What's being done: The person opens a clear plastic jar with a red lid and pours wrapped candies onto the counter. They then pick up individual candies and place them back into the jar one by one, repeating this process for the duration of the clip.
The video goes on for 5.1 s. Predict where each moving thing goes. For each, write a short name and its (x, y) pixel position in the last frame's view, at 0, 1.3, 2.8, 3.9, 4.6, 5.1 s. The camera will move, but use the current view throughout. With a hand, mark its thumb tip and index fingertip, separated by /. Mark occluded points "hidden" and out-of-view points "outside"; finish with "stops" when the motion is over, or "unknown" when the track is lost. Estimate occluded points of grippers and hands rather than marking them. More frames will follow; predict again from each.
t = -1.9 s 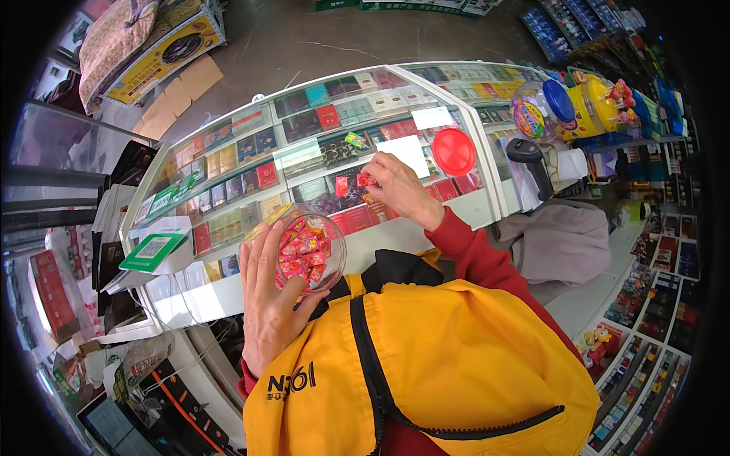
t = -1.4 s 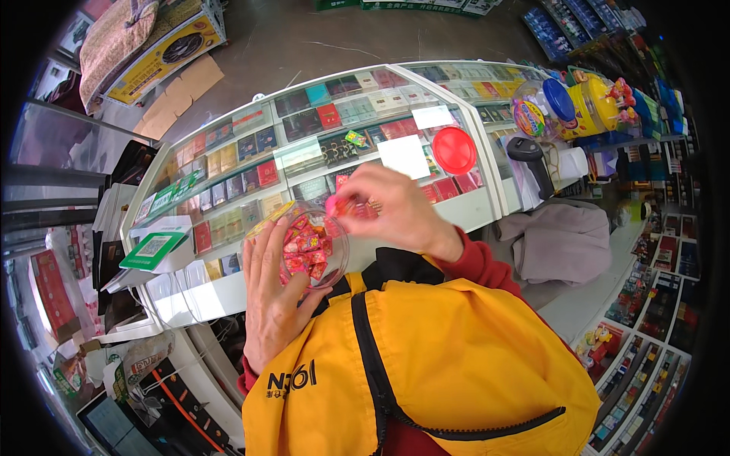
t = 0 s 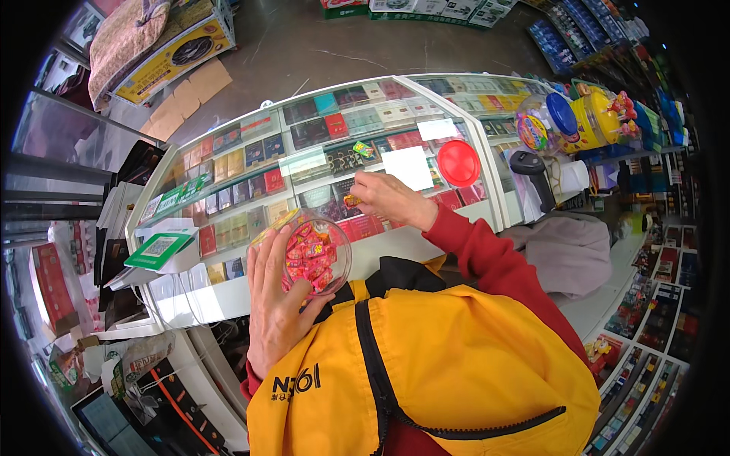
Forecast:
clear plastic candy jar: (308, 253) (295, 252) (350, 209) (365, 195) (367, 205) (365, 196)
red jar lid: (459, 163) (459, 163) (456, 164) (462, 165) (367, 198) (364, 201)
left hand: (324, 297)/(303, 293) (298, 293)/(285, 293) (353, 247)/(334, 243) (382, 233)/(362, 185) (387, 265)/(302, 169) (376, 242)/(329, 180)
right hand: (362, 205)/(364, 197) (360, 162)/(370, 153) (465, 178)/(469, 173) (463, 189)/(462, 182) (415, 179)/(394, 162) (387, 191)/(387, 166)

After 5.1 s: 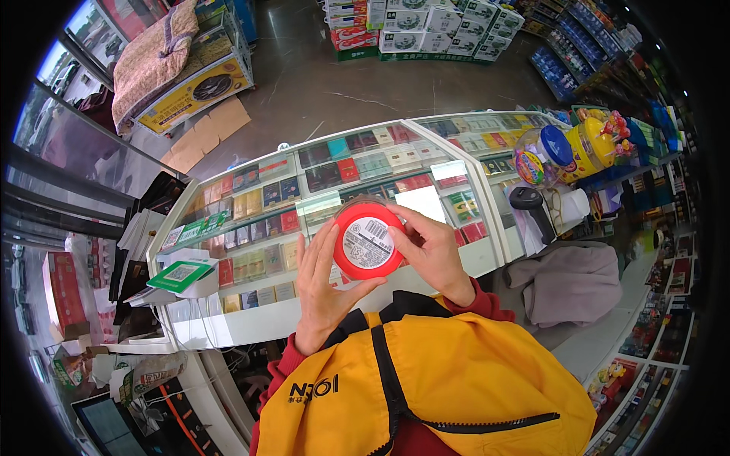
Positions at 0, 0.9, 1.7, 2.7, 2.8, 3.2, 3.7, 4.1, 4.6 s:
clear plastic candy jar: (370, 237) (367, 243) (371, 243) (383, 240) (377, 239) (369, 235) (371, 242) (385, 263) (384, 268)
red jar lid: (368, 242) (366, 236) (370, 236) (389, 238) (388, 235) (383, 229) (376, 233) (387, 254) (388, 261)
left hand: (380, 279)/(337, 223) (376, 271)/(338, 224) (387, 270)/(342, 226) (409, 245)/(363, 200) (411, 244)/(364, 199) (409, 239)/(363, 194) (395, 261)/(343, 209) (367, 236)/(360, 228) (369, 235)/(362, 239)
right hand: (389, 233)/(390, 210) (386, 215)/(383, 203) (390, 209)/(385, 207) (376, 197)/(371, 200) (379, 191)/(367, 195) (379, 190)/(369, 188) (364, 210)/(358, 200) (393, 224)/(398, 222) (390, 226)/(394, 227)

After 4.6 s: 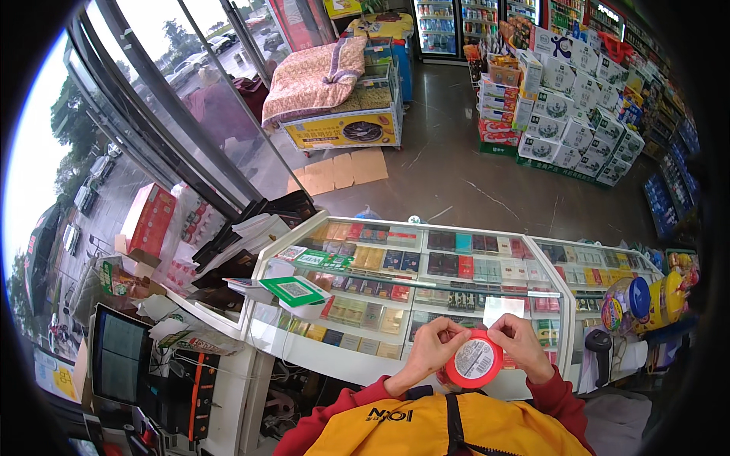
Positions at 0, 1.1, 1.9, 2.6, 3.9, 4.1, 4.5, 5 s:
clear plastic candy jar: (468, 364) (475, 361) (487, 354) (480, 355) (459, 355) stops
red jar lid: (473, 359) (482, 354) (489, 348) (484, 354) (455, 351) stops
left hand: (469, 333)/(461, 333) (464, 333)/(456, 343) (499, 374)/(485, 315) (487, 388)/(485, 323) (457, 378)/(457, 316) (458, 375)/(453, 318) (454, 378)/(477, 323) (464, 371)/(476, 322)
right hand: (488, 332)/(490, 333) (470, 330)/(477, 328) (505, 316)/(488, 313) (504, 322)/(492, 314) (478, 352)/(478, 333) (479, 352)/(482, 332) (467, 348)/(475, 321) (475, 334)/(467, 316)

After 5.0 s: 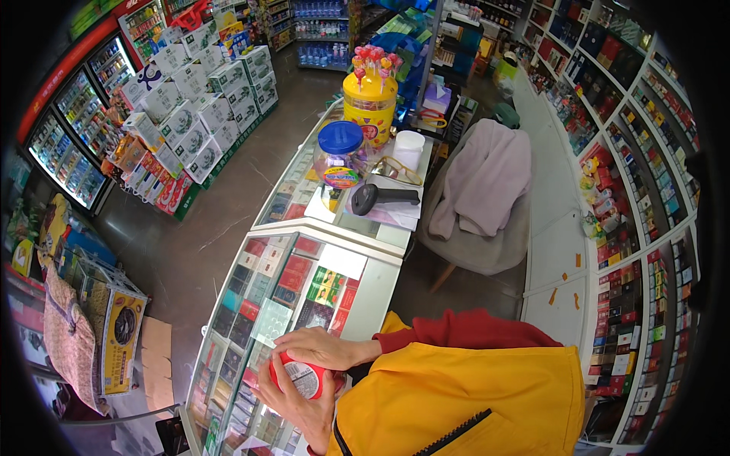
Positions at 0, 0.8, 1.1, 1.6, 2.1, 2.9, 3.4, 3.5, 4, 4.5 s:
clear plastic candy jar: (306, 376) (314, 370) (315, 368) (312, 367) (302, 375) (310, 368) stops
red jar lid: (300, 377) (316, 370) (316, 367) (312, 366) (301, 374) (296, 377) (304, 371) (304, 371) (309, 361) (308, 358)
left hand: (326, 371)/(273, 354) (346, 367)/(284, 351) (348, 368)/(280, 352) (345, 369)/(280, 354) (338, 373)/(267, 361) (330, 377)/(266, 360) (300, 383)/(267, 380) (299, 389)/(272, 380) (306, 384)/(276, 372) (343, 377)/(272, 353)
right hand: (288, 354)/(273, 352) (291, 344)/(283, 347) (300, 347)/(286, 341) (309, 350)/(290, 339) (304, 373)/(278, 343) (333, 349)/(303, 315) (328, 370)/(294, 336) (326, 369)/(292, 337) (326, 350)/(296, 324) (335, 368)/(303, 321)

